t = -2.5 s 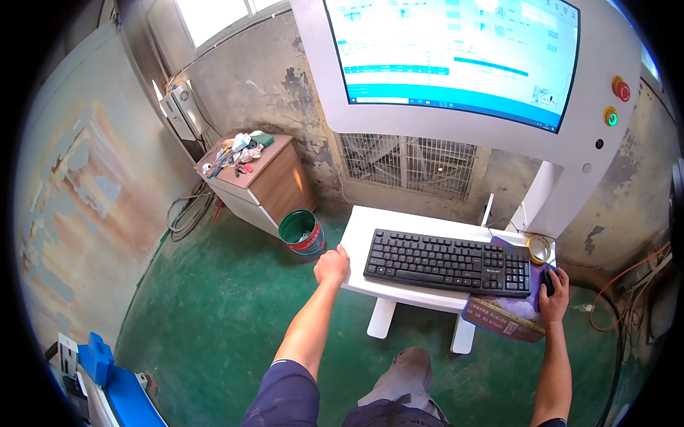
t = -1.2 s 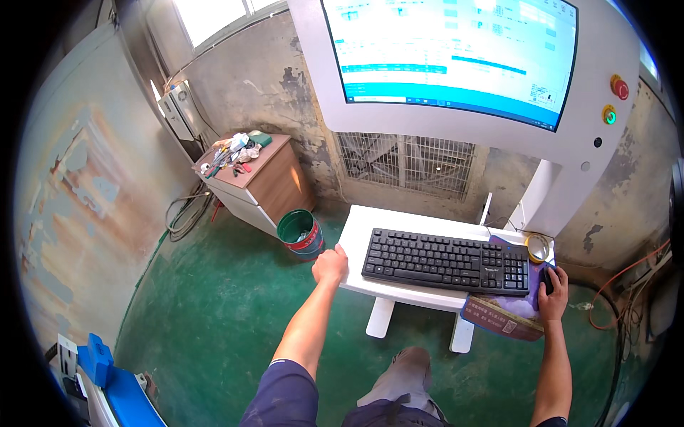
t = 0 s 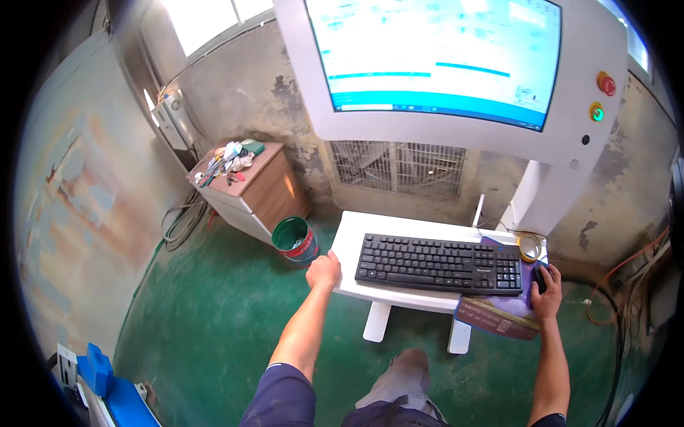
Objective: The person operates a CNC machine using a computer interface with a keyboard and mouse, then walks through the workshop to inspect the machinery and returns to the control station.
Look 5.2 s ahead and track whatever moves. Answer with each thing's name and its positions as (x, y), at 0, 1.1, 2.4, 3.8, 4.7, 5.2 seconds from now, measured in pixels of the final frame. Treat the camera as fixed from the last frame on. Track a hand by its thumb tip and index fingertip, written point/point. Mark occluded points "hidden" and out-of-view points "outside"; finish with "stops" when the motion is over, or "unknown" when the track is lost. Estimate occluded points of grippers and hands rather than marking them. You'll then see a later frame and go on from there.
left hand: (329, 249)/(326, 263) (446, 307)/(443, 304) (598, 311)/(597, 309) unknown
right hand: (536, 281)/(543, 265) (527, 307)/(550, 285) (569, 416)/(559, 419) unknown

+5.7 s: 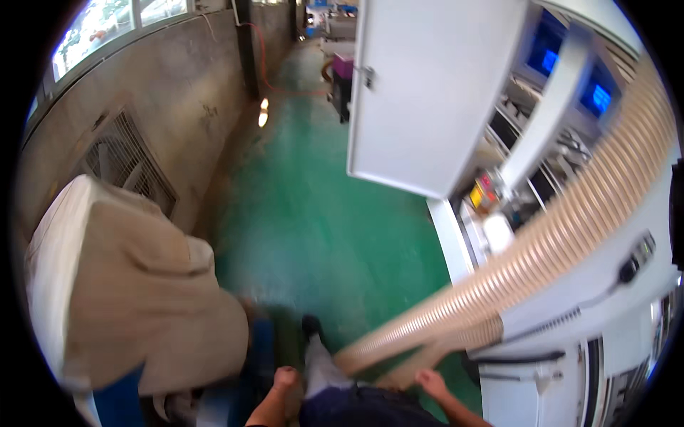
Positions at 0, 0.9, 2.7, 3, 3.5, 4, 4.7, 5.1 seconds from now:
left hand: (300, 368)/(301, 371) (249, 213)/(252, 216) (277, 69)/(276, 71) (279, 66)/(279, 67) (277, 64)/(277, 65) (282, 46)/(282, 47) (282, 46)/(282, 46) (285, 32)/(285, 33)
right hand: (419, 372)/(419, 370) (346, 193)/(345, 195) (317, 85)/(318, 87) (312, 68)/(313, 71) (300, 47)/(301, 50) (300, 44)/(300, 46) (304, 40)/(305, 42) (309, 45)/(309, 46)

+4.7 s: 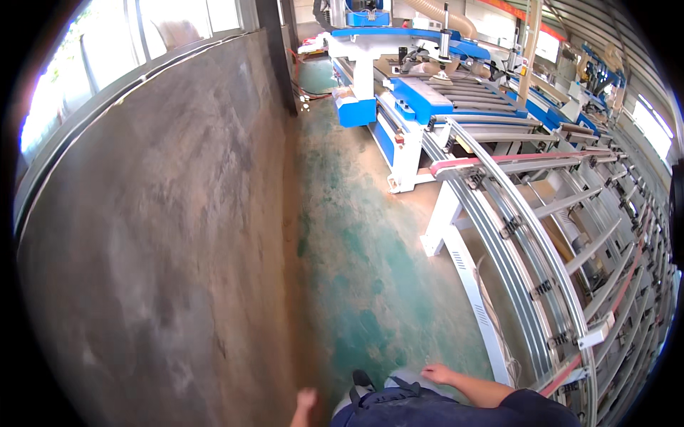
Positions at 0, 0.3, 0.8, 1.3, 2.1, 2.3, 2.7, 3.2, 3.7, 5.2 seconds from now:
left hand: (323, 386)/(323, 390) (292, 251)/(295, 257) (300, 252)/(303, 253) (315, 143)/(314, 146) (316, 196)/(318, 197) (324, 193)/(326, 194) (316, 198)/(317, 201) (358, 189)/(357, 191) (400, 232)/(399, 235) unknown
right hand: (426, 369)/(428, 368) (424, 321)/(426, 326) (385, 181)/(384, 187) (387, 222)/(392, 226) (394, 215)/(397, 222) (398, 202)/(399, 211) (397, 233)/(398, 240) (386, 276)/(382, 279) (380, 330)/(378, 331) outside

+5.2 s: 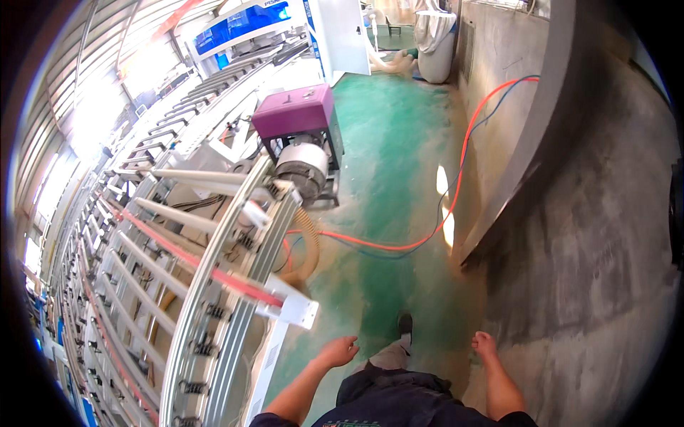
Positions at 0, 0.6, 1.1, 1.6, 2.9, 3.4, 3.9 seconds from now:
left hand: (357, 345)/(355, 336) (409, 185)/(406, 185) (362, 234)/(363, 241) (357, 84)/(357, 86) (367, 72)/(366, 74) (378, 40)/(378, 42) (385, 32)/(385, 33)
right hand: (473, 335)/(471, 336) (461, 229)/(460, 234) (412, 128)/(411, 131) (448, 138)/(449, 139) (412, 60)/(413, 61) (404, 46)/(406, 48) (399, 44)/(399, 45)

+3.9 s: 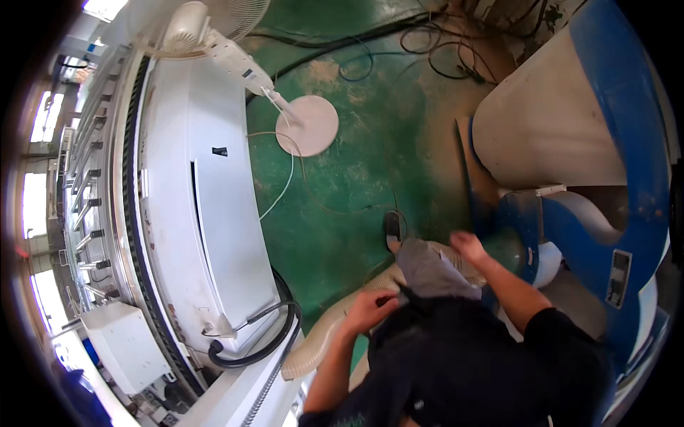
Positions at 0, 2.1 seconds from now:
left hand: (399, 300)/(398, 294) outside
right hand: (462, 247)/(459, 241) outside

